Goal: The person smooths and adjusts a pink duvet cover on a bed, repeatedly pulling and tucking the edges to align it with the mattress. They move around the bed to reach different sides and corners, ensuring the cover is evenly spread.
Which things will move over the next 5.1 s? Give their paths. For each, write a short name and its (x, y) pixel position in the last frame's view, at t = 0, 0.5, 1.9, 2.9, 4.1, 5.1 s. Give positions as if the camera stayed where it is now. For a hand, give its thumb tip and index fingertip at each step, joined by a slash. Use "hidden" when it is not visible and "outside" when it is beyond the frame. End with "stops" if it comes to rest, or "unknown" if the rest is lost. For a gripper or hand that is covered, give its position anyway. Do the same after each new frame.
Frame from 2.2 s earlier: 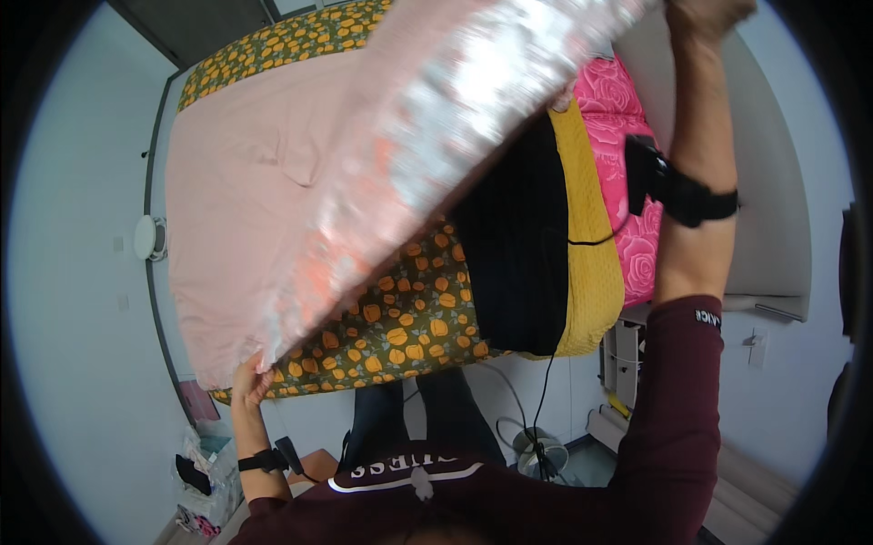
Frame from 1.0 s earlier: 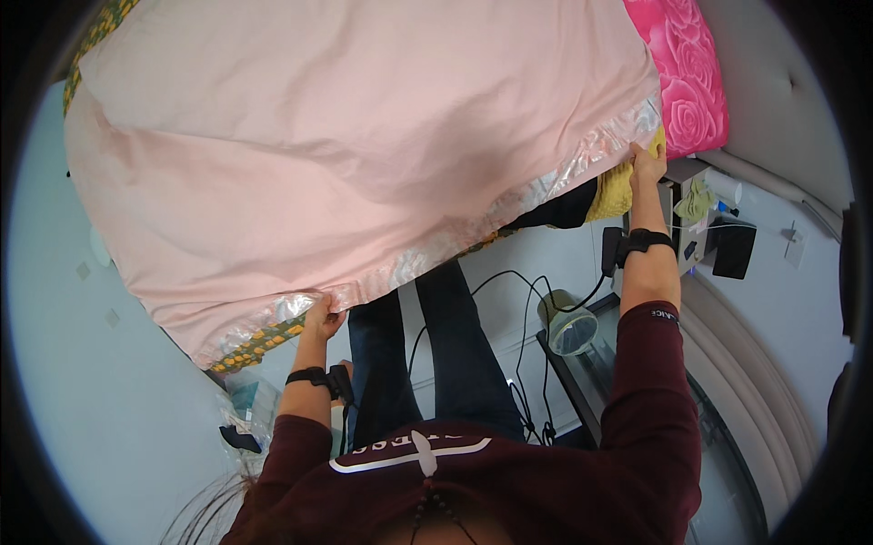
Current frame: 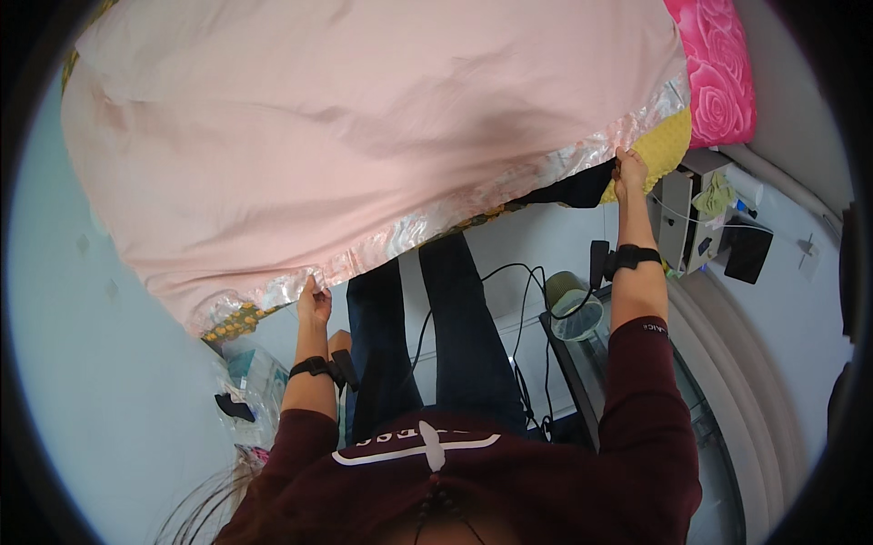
pink duvet cover with satin trim: (362, 116) (356, 129) outside (204, 36) outside outside
left hand: (308, 275)/(310, 278) (274, 285)/(279, 283) (407, 151)/(400, 139) (436, 51)/(411, 15) (659, 131)/(657, 90) outside
right hand: (613, 142)/(619, 154) (597, 147)/(597, 147) (517, 39)/(506, 28) (363, 76)/(378, 51) outside (659, 84)/(651, 61)

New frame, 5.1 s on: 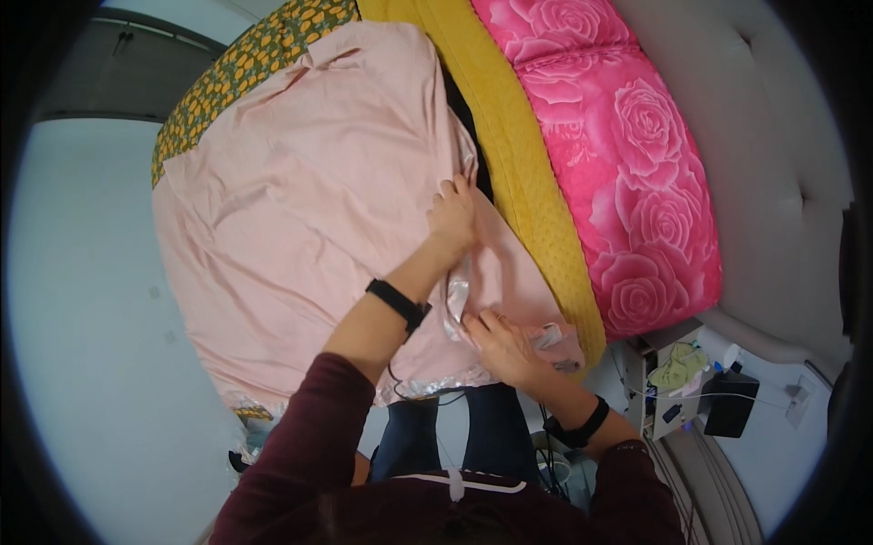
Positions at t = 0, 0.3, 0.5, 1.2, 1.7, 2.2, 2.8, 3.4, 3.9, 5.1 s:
pink duvet cover with satin trim: (341, 218) (320, 223) (306, 240) (266, 268) (274, 282) (287, 295) (282, 287) (309, 277) (340, 273) (446, 231)
left hand: (475, 225)/(457, 187) (421, 198)/(418, 194) (386, 229)/(380, 223) (378, 355)/(376, 349) (343, 328)/(357, 321) (320, 305)/(331, 307) (325, 329)/(334, 328) (275, 352)/(280, 351) (208, 318)/(210, 311) outside
right hand: (478, 336)/(469, 319) (455, 371)/(445, 350) (431, 381)/(427, 361) (350, 162)/(358, 146) (349, 304)/(333, 288) (360, 331)/(340, 323) (351, 354)/(334, 350) (371, 367)/(351, 342) (438, 372)/(442, 332) (627, 245)/(645, 245)

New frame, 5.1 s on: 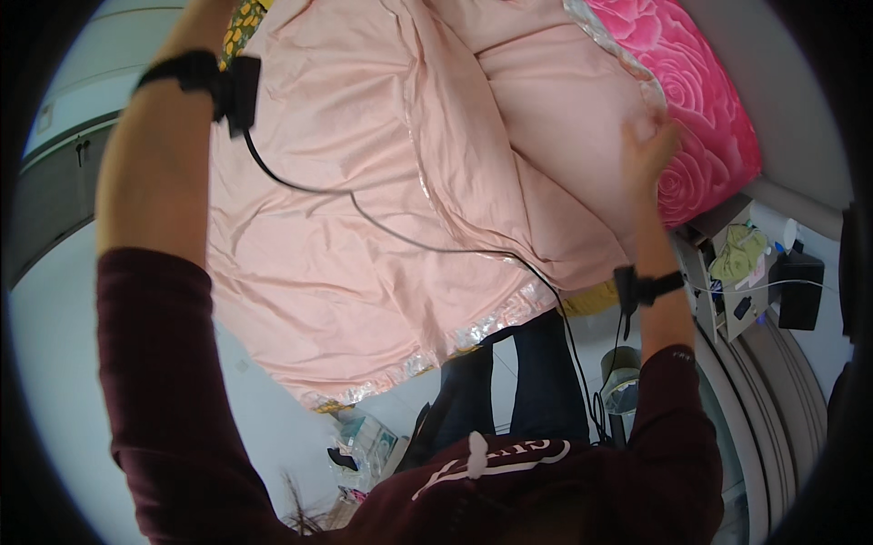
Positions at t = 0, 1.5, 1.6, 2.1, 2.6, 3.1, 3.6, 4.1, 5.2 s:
pink duvet cover with satin trim: (409, 170) (451, 131) (443, 122) (427, 167) (416, 227) (414, 253) (429, 251) (428, 245) (359, 257)
left hand: outside (566, 159)/(563, 151) (561, 166)/(558, 160) (497, 250)/(489, 243) (426, 321)/(438, 329) (419, 337)/(430, 334) (425, 335)/(429, 333) (426, 337)/(439, 342) (458, 357)/(432, 354)
right hand: (632, 121)/(653, 115) (667, 145)/(665, 151) (669, 141)/(666, 148) (649, 196)/(650, 178) (641, 225)/(641, 208) (630, 222)/(658, 220) (623, 231)/(637, 220) (648, 228)/(654, 223) (631, 284)/(630, 276)

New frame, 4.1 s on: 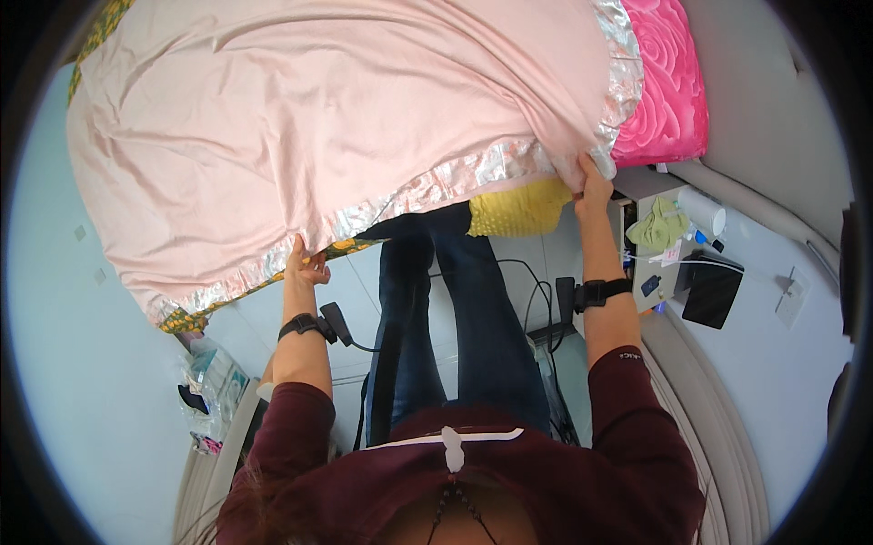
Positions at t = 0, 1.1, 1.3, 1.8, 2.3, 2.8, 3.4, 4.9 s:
pink duvet cover with satin trim: (334, 109) (258, 82) (219, 79) outside outside (324, 3) outside outside
left hand: (297, 234)/(310, 243) (337, 241)/(304, 235) (533, 219)/(521, 163) (562, 263)/(573, 248) (543, 280)/(553, 272) (574, 251)/(576, 244) stops
right hand: (584, 157)/(590, 157) (581, 176)/(579, 169) (523, 172)/(520, 161) outside/(525, 14) outside outside outside (611, 18)/(609, 18)

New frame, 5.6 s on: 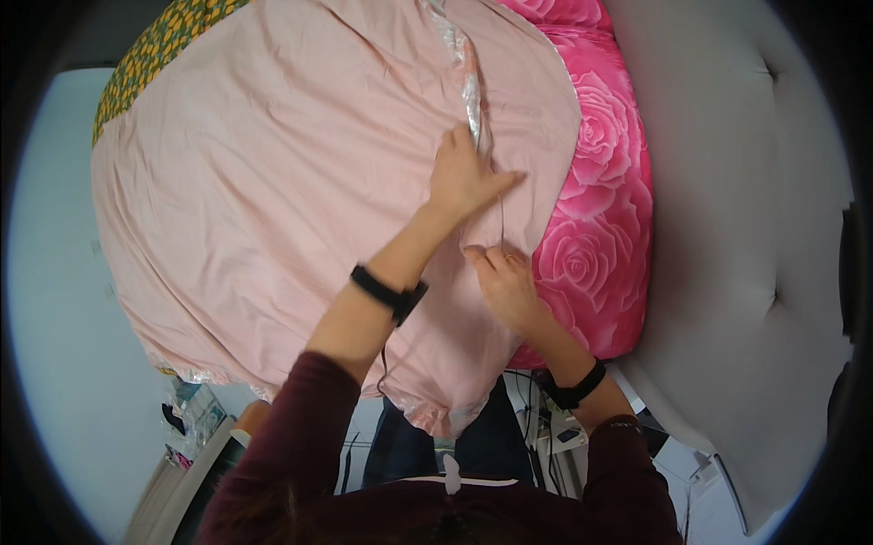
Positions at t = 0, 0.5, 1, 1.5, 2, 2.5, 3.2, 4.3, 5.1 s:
left hand: (497, 169)/(465, 137) (458, 138)/(438, 122) (450, 122)/(448, 120) (460, 114)/(462, 117) (455, 105)/(449, 109) (435, 102)/(440, 105) (442, 103)/(446, 107) (440, 98)/(441, 106) (454, 88)/(457, 74)
right hand: (488, 270)/(474, 250) (477, 136)/(472, 108) (477, 111)/(471, 119) (463, 84)/(459, 94) (463, 90)/(463, 92) (454, 100)/(458, 94) (452, 98)/(451, 99) (458, 102)/(460, 101) (475, 89)/(467, 94)

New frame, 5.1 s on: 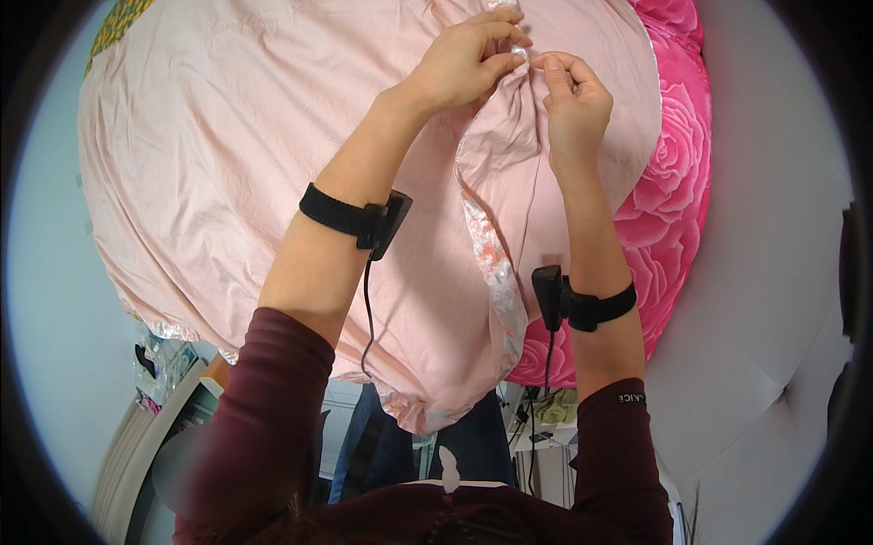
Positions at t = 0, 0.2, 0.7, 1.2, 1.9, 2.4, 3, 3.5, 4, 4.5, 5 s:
pink duvet cover with satin trim: (334, 136) (336, 135) (400, 165) (399, 156) (396, 153) (403, 153) (399, 159) (383, 140) (428, 171) (381, 209) (372, 272)
left hand: (522, 50)/(529, 33) (515, 53)/(520, 50) (511, 41)/(519, 50) (517, 36)/(523, 51) (530, 75)/(524, 77) (509, 51)/(516, 66) (523, 64)/(521, 78) (490, 15)/(470, 5) outside (491, 227)/(475, 184) (502, 314)/(503, 252)
right hand: (549, 60)/(537, 63) (566, 53)/(548, 51) (556, 49)/(552, 53) (531, 37)/(516, 36) (570, 59)/(557, 70) (573, 47)/(568, 61) (545, 89)/(552, 100) (459, 191)/(486, 179) (552, 240)/(554, 246) (619, 357)/(611, 343) (528, 454)/(525, 444)

